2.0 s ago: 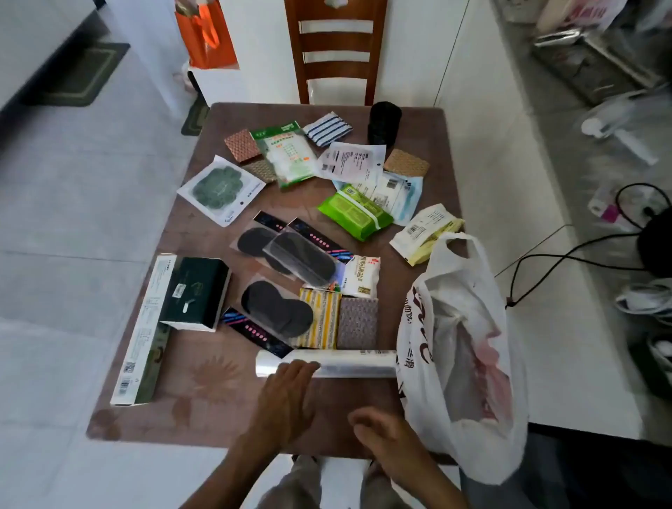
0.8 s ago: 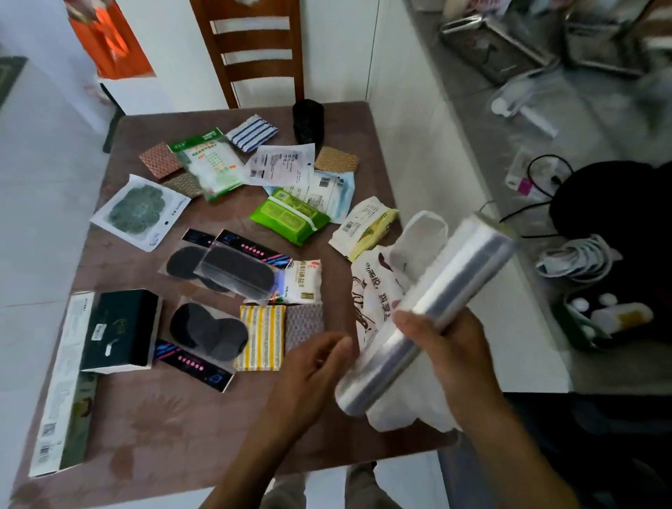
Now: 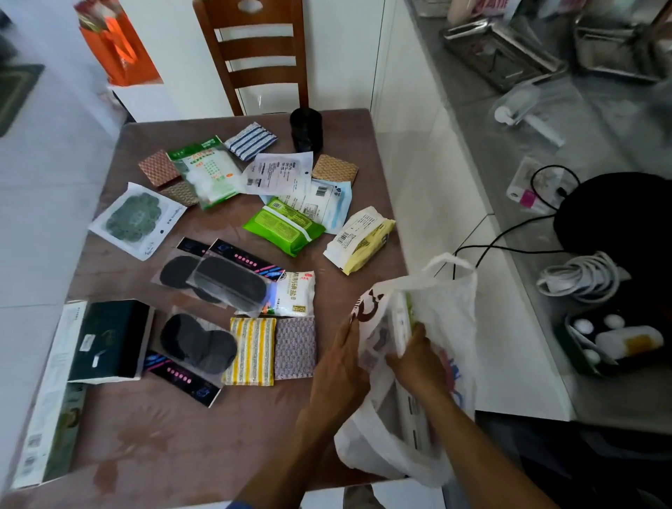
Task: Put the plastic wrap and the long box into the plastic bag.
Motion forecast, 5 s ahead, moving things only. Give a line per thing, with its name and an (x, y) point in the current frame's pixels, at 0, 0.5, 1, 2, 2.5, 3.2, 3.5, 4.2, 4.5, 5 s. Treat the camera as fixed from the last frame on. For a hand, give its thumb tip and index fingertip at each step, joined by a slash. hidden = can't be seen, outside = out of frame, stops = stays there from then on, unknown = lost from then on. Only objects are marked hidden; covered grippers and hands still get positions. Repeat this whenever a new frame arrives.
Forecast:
plastic wrap roll: (410, 369) (393, 366) (399, 347) (393, 345) stops
long white and green box: (52, 394) (52, 394) (52, 394) (47, 388) (1, 374) (437, 277) (446, 308) (391, 358) (381, 337) (356, 322)
white plastic shopping bag: (410, 373) (385, 387) (378, 371) (353, 363) (353, 363) (392, 377) (391, 382) (385, 384) (391, 386) (389, 375)
left hand: (369, 363)/(359, 314) (356, 317)/(356, 292) (340, 316)/(344, 264) (83, 429)/(41, 401) (50, 393)/(38, 404) (350, 322)/(344, 317) (361, 331)/(346, 319) (358, 323)/(370, 279) (352, 322)/(363, 272) (351, 304)/(362, 251)
right hand: (383, 349)/(415, 325) (374, 353)/(398, 328) (379, 342)/(412, 319) (174, 387)/(185, 341) (184, 396)/(195, 366) (413, 290)/(429, 272) (418, 320)/(447, 300) (372, 367)/(392, 352) (372, 354)/(398, 337) (372, 354)/(388, 359)

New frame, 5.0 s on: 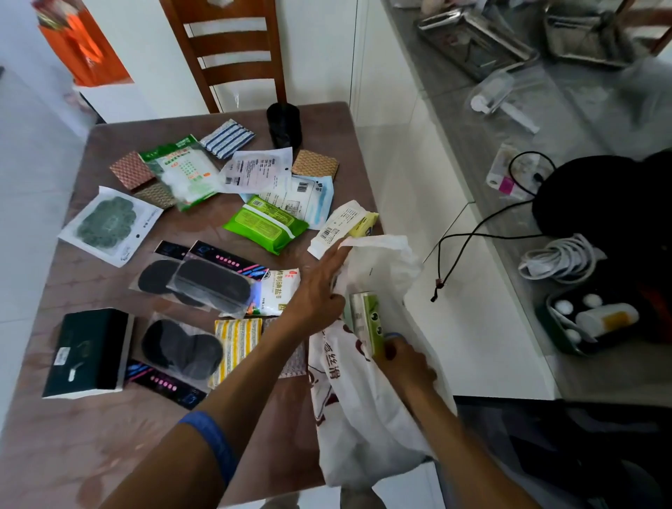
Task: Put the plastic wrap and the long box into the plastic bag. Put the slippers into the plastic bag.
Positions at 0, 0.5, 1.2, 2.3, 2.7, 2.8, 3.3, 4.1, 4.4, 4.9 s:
white plastic shopping bag: (378, 367) (366, 381) (377, 338) (379, 335) (379, 335) (379, 335) (392, 343) (385, 327) stops
pack of black slippers: (176, 358) (176, 358) (176, 358) (180, 351) (195, 326) (224, 315) (398, 331) (360, 320) stops
left hand: (336, 298)/(345, 244) (319, 327)/(317, 268) (367, 358)/(367, 349) (208, 361)/(204, 379) (196, 369)/(199, 368) (214, 365)/(221, 364) (345, 330)/(330, 290) (231, 319)/(224, 314) (213, 296)/(215, 311) (199, 285)/(195, 287)
right hand: (360, 347)/(376, 351) (408, 337)/(414, 351) (399, 310)/(417, 304) (218, 395)/(218, 382) (229, 342)/(242, 326) (251, 325)/(250, 319) (415, 344)/(413, 328) (249, 304)/(248, 287) (234, 328)/(237, 309) (220, 337)/(219, 323)

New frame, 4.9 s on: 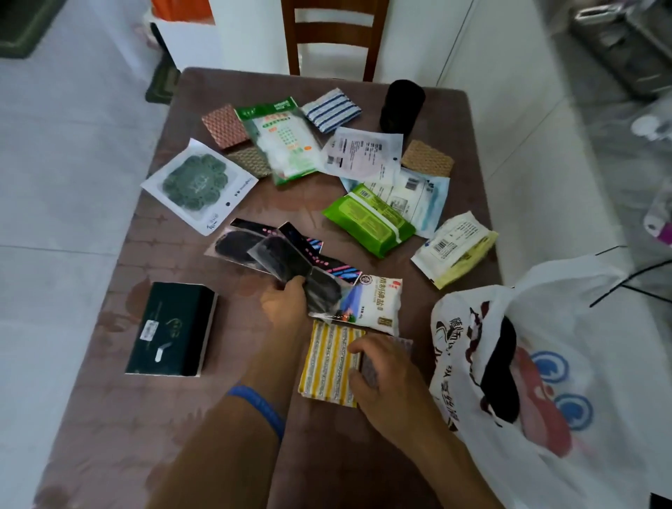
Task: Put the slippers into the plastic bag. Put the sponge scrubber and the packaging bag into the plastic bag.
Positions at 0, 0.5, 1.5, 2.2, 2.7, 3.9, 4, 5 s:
white plastic shopping bag: (541, 383) (541, 383) (542, 441) (553, 433) (549, 428) (609, 439) stops
two packs of black slippers: (286, 264) (421, 271) (600, 463) (508, 398) (502, 385) stops
yellow and grey sponge scrubbers: (350, 364) (350, 364) (350, 364) (350, 364) (350, 364) (365, 368) (356, 362) (479, 316)
left hand: (300, 280)/(292, 279) (461, 361)/(449, 318) (499, 407)/(499, 345) outside/(543, 501) (546, 414)/(523, 392) (381, 365)/(363, 347) (357, 370)/(341, 351) (488, 338)/(500, 324)
right hand: (348, 362)/(345, 343) (488, 324)/(504, 284) (622, 455)/(606, 447) (533, 419)/(533, 361) (575, 392)/(596, 383) (419, 390)/(413, 361) (388, 387)/(390, 354) (581, 363)/(553, 323)

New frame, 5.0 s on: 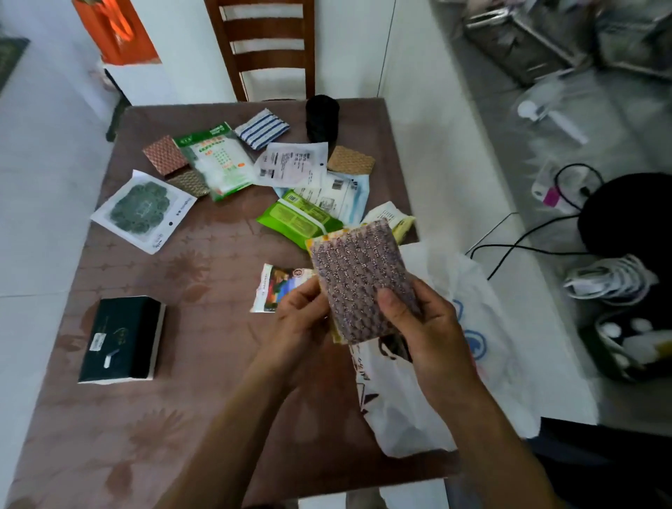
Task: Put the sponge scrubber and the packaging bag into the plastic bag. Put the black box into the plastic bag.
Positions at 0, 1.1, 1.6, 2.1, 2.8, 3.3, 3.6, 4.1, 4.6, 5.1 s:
white plastic shopping bag: (441, 357) (432, 349) (437, 347) (437, 347) (437, 347) (437, 347) (425, 356) (428, 353) (417, 353) (417, 353)
yellow and grey sponge scrubbers: (362, 281) (387, 296) stops
colorful white salt packet: (281, 289) (281, 289) (281, 289) (291, 286) (272, 317) (477, 296) (456, 343) (397, 350) stops
left hand: (341, 291)/(356, 280) (372, 292)/(373, 237) (270, 337)/(234, 308) (233, 341)/(226, 318) (270, 301)/(261, 288) (411, 284)/(409, 269) (385, 342)/(371, 295) (352, 352)/(370, 312) (274, 314)/(250, 279) (152, 353)/(89, 334)
right hand: (387, 293)/(381, 270) (402, 296)/(397, 289) (268, 306)/(264, 291) (286, 315)/(298, 261) (262, 326)/(285, 304) (476, 303)/(478, 276) (458, 347)/(449, 326) (387, 336)/(380, 307) (302, 288)/(298, 267) (210, 351)/(212, 316)

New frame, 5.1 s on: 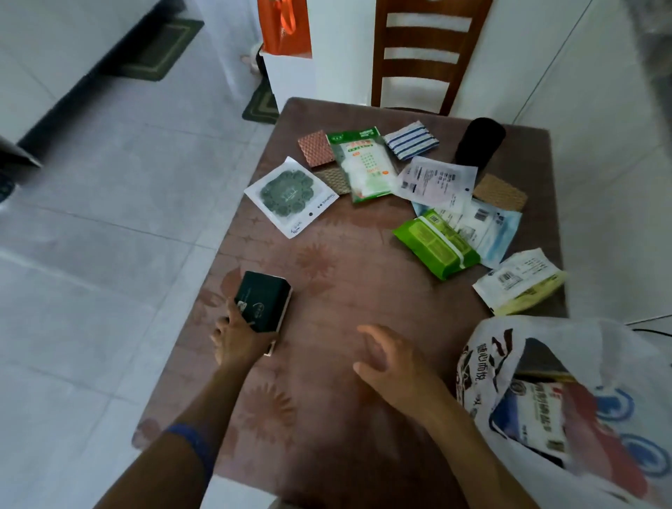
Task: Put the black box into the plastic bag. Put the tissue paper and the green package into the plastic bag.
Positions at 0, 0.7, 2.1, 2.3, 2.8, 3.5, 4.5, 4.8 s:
white plastic shopping bag: (572, 415) (572, 415) (564, 455) (559, 454) (533, 439) (512, 398) stops
dark green-black box: (259, 309) (578, 356) (533, 497) (534, 500) (511, 472) stops
yellow and white tissue pack: (520, 282) (520, 282) (520, 282) (520, 282) (520, 282) hidden (509, 279) (550, 261)
left hand: (279, 335)/(233, 299) (620, 451)/(558, 325) outside outside (564, 414)/(577, 397) (525, 332)/(525, 297) (434, 347)/(432, 290) (435, 349)/(432, 292)
right hand: (355, 362)/(357, 325) (626, 355)/outside (569, 489)/(530, 445) (546, 479)/(517, 448) (644, 447)/outside (654, 371)/(664, 358) (521, 287)/(499, 257) (547, 278)/(554, 259)

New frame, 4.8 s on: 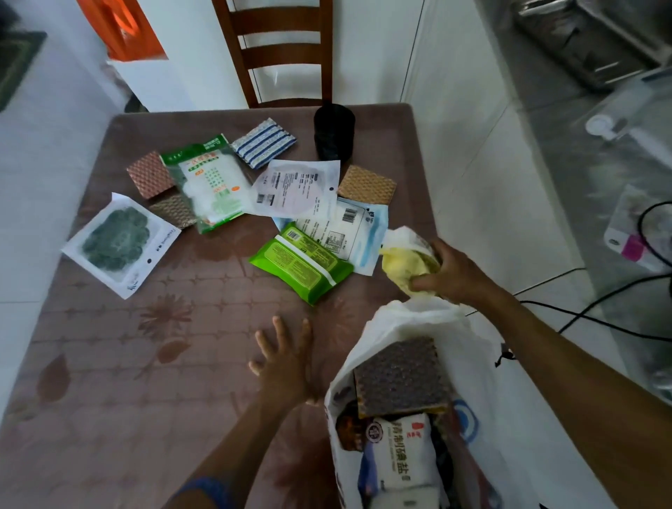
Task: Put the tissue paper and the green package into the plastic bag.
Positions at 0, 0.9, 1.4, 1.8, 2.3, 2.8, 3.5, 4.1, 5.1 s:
white plastic shopping bag: (420, 409) (427, 463) (425, 456) (423, 428) (423, 428) (423, 428) (423, 428) (418, 465) outside
yellow and white tissue pack: (410, 262) (435, 467) (409, 433) (408, 401) stops
green wet wipes pack: (300, 263) (300, 263) (300, 263) (300, 263) (295, 257) (263, 318) (314, 414) (475, 492) outside
left hand: (319, 388)/(305, 321) (350, 410)/(336, 417) (347, 390)/(342, 417) (269, 375)/(256, 335) (230, 390)/(212, 322) (226, 376)/(212, 324) (313, 481)/(316, 406) outside outside
right hand: (406, 285)/(416, 256) (431, 455)/(418, 437) (421, 397)/(445, 385) (253, 324)/(260, 296) (274, 284)/(297, 238) (230, 336)/(283, 302) (321, 452)/(325, 409) outside/(483, 465) outside/(419, 484)

